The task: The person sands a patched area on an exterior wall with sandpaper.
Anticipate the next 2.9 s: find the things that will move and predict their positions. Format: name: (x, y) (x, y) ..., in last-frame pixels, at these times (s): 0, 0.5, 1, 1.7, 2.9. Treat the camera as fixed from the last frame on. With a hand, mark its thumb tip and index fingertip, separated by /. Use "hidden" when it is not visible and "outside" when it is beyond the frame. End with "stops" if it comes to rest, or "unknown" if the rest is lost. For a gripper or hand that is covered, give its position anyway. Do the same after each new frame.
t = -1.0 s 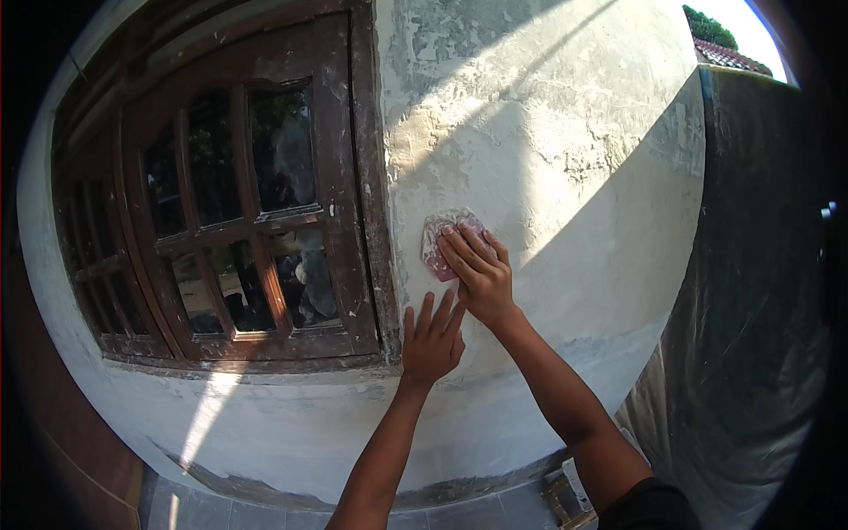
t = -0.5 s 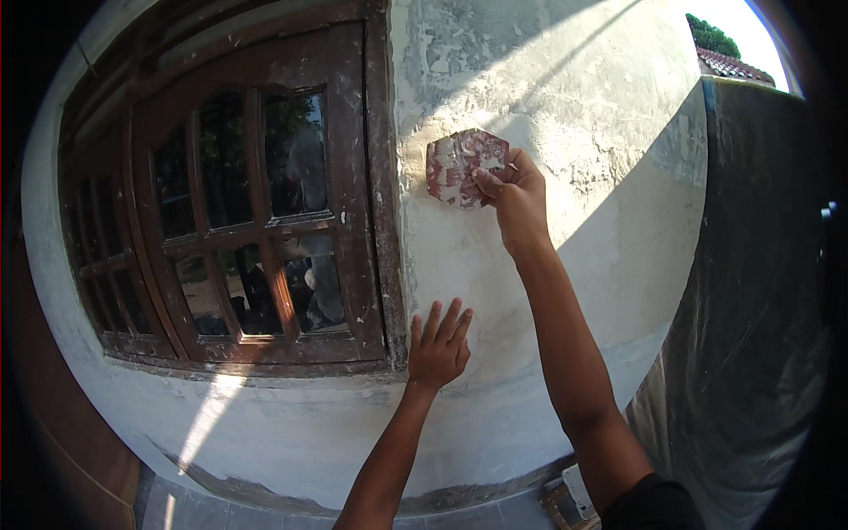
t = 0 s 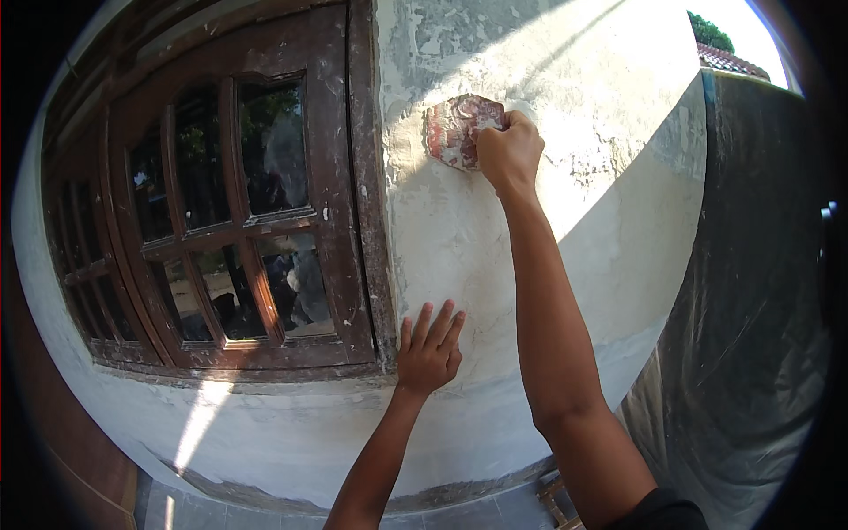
worn reddish sandpaper piece: (465, 132) (470, 133) (470, 121) (433, 147) (592, 491)
right hand: (494, 136)/(495, 135) (485, 139)/(491, 139) (479, 141)/(464, 106) (436, 176)/(424, 157) (593, 490)/(595, 481)

